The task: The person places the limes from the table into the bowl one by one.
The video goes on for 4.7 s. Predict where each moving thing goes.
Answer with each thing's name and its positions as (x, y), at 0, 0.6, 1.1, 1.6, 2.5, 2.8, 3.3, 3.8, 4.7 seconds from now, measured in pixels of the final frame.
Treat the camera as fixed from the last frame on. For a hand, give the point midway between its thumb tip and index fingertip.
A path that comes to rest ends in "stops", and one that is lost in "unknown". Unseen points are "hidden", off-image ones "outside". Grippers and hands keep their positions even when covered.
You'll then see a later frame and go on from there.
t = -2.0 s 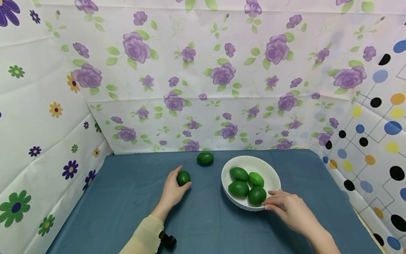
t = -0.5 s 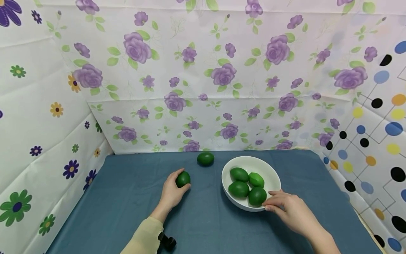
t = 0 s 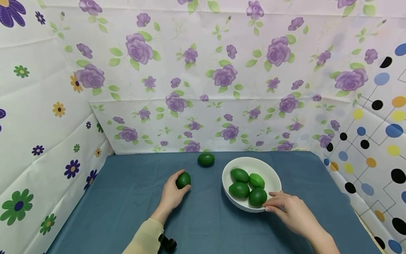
dark green lime: (183, 181) (183, 181) (184, 180) (184, 180) (186, 179) (190, 179) (197, 179) (210, 179) (229, 180)

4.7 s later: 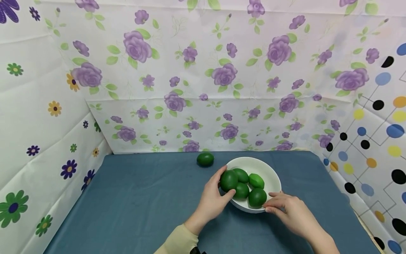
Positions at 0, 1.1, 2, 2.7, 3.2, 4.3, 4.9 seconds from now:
dark green lime: (228, 181) (240, 188) stops
left hand: (228, 176) (241, 187) (228, 179) (203, 163) (206, 157) stops

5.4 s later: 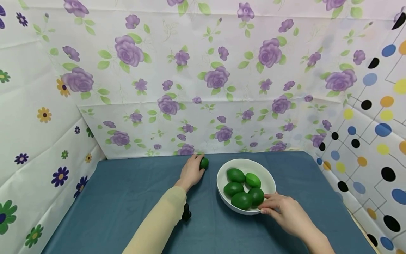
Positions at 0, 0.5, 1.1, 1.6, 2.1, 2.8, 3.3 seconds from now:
dark green lime: (202, 163) (202, 163) (203, 162) (205, 162) (206, 161) (227, 169) (249, 183)
left hand: (203, 161) (202, 161) (204, 158) (205, 157) (206, 157) (228, 166) (248, 178)

